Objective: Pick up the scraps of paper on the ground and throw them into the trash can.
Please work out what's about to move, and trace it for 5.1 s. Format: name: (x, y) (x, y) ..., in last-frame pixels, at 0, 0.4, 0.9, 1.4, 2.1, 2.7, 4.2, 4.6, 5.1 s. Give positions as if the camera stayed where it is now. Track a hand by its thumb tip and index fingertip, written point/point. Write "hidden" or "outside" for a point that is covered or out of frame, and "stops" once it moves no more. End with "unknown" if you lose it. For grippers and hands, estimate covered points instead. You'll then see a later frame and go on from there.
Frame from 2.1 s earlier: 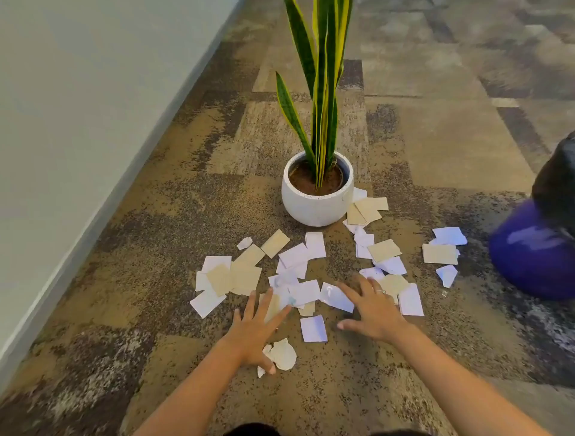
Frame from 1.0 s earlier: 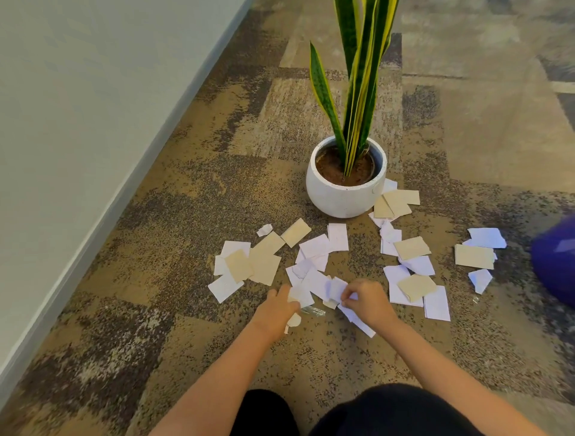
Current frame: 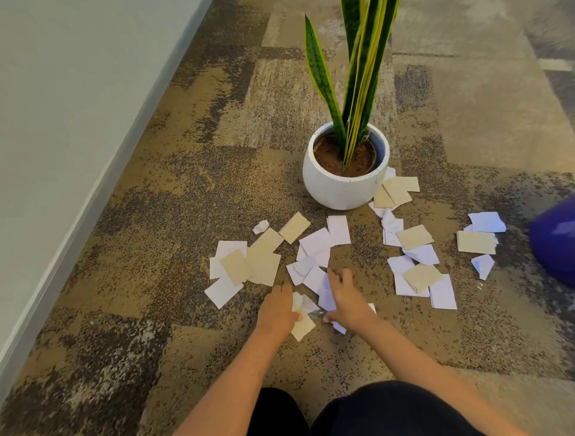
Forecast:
bunch of beige and white paper scraps: (302, 316) (300, 302) (451, 207) outside hidden hidden hidden hidden hidden
bunch of white paper scraps: (332, 304) (341, 306) (507, 217) outside hidden hidden hidden hidden hidden
bunch of white and beige paper scraps: (228, 270) (228, 270) (228, 270) (228, 270) (228, 270) (228, 270) (235, 282) (239, 297) (239, 290)
bunch of beige paper scraps: (265, 253) (265, 253) (265, 253) (265, 253) (265, 253) (265, 253) (259, 267) (264, 271) (293, 242)
left hand: (299, 314)/(288, 293) (304, 302)/(294, 291) (462, 205)/(440, 197) outside outside (276, 271)/(277, 271) (223, 295)/(233, 265) (229, 300)/(221, 283) (231, 297)/(227, 294)
right hand: (325, 319)/(330, 273) (328, 306)/(342, 305) (479, 223)/(489, 215) outside outside (401, 196)/(399, 190) (269, 281)/(259, 247) (272, 280)/(276, 259) (302, 256)/(311, 252)

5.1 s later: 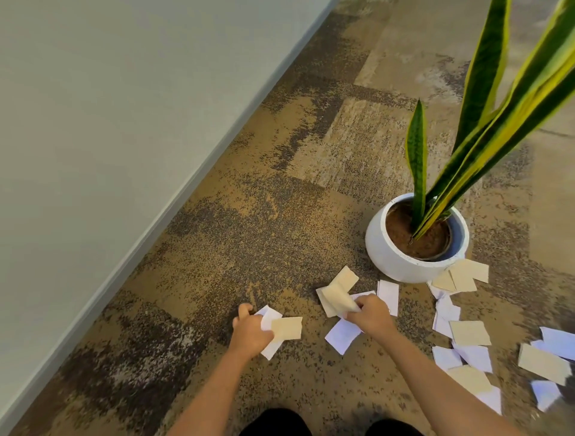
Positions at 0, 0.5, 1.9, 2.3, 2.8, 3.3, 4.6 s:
bunch of white and beige paper scraps: (277, 329) (282, 334) (365, 296) outside outside hidden hidden
bunch of beige paper scraps: (339, 298) (341, 313) (415, 303) outside outside hidden hidden
bunch of mixed paper scraps: (464, 374) (464, 374) (464, 374) (464, 374) (464, 374) (464, 374) (445, 364)
left hand: (268, 334)/(264, 328) (275, 344)/(264, 313) (371, 303)/(361, 290) outside/(572, 262) outside outside (377, 354)/(401, 324)
right hand: (346, 318)/(357, 320) (350, 344)/(334, 284) (408, 303)/(421, 293) outside outside outside (442, 390)/(451, 336)

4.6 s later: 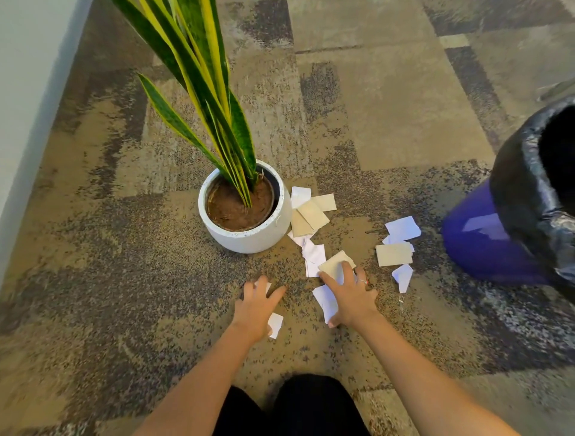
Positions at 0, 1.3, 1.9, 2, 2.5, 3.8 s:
bunch of mixed paper scraps: (331, 298) (547, 175) outside outside outside hidden
small bunch of paper scraps: (323, 262) (323, 262) (323, 262) (323, 262) (323, 262) (335, 295)
left hand: (266, 328)/(279, 287) (542, 153)/(547, 156) outside outside (405, 233)/(411, 230) (331, 306)/(331, 297)
right hand: (328, 325)/(321, 273) outside outside outside (448, 243)/(457, 226) (375, 337)/(371, 331)

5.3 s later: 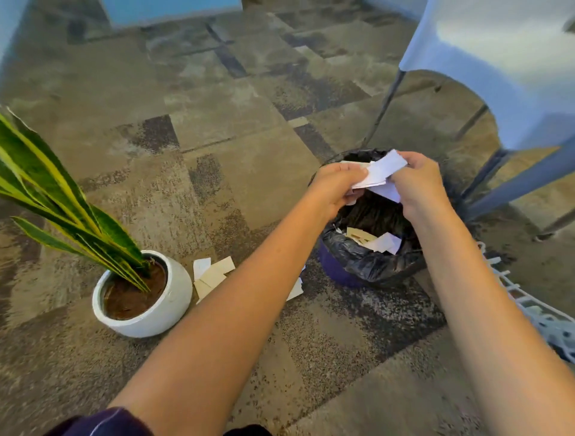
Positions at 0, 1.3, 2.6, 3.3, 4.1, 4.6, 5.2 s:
bunch of beige and white paper scraps: (208, 280) (208, 280) (231, 296) (235, 290) (364, 181) (361, 232) hidden
bunch of bluish-white and beige paper scraps: (296, 287) (296, 287) (288, 288) (269, 286) (377, 182) (372, 206) hidden
left hand: (365, 178)/(368, 177) (225, 272)/(234, 269) (221, 310)/(232, 291) (228, 299)/(225, 272) (362, 193)/(369, 182) (364, 193)/(349, 182) (240, 268)/(248, 263)
right hand: (386, 173)/(384, 162) (281, 267)/(277, 255) (288, 289)/(286, 288) (263, 282)/(261, 276) (363, 194)/(363, 194) (366, 178)/(376, 185) (273, 216)/(268, 212)

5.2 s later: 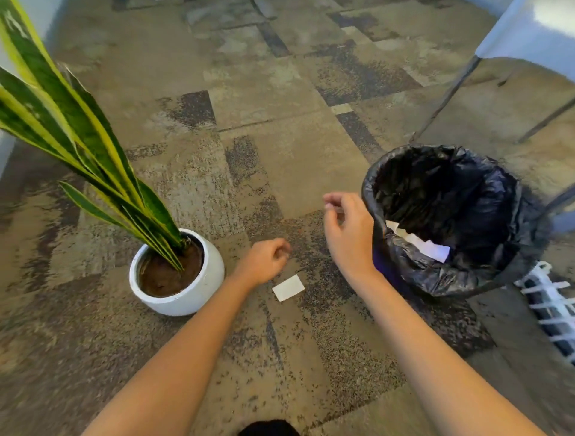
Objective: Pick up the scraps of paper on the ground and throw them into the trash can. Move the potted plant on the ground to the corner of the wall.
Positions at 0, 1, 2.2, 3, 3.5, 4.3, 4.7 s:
beige rectangular paper scrap: (288, 288) (283, 296) (414, 199) hidden hidden hidden hidden
left hand: (280, 260)/(287, 255) (225, 354)/(235, 307) (244, 347)/(251, 322) (128, 308)/(123, 307) (148, 287)/(136, 263) (146, 288)/(132, 267) (143, 292)/(128, 269)
right hand: (328, 210)/(322, 204) (294, 304)/(286, 282) (426, 208)/(427, 202) (204, 264)/(218, 237) (190, 268)/(196, 239) (195, 269)/(194, 242) (192, 272)/(188, 247)

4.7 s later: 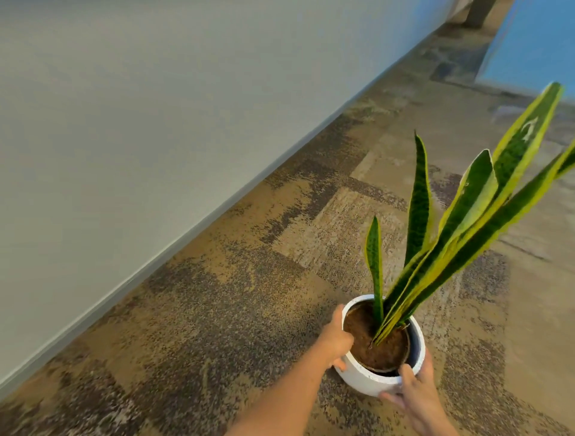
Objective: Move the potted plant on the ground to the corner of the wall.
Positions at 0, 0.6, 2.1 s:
snake plant in white pot: (382, 333) (253, 294) (171, 263)
left hand: (349, 339)/(347, 304) (217, 303)/(221, 272) (141, 280)/(148, 254)
right hand: (398, 364)/(410, 337) (263, 317)/(279, 293) (180, 281)/(197, 256)

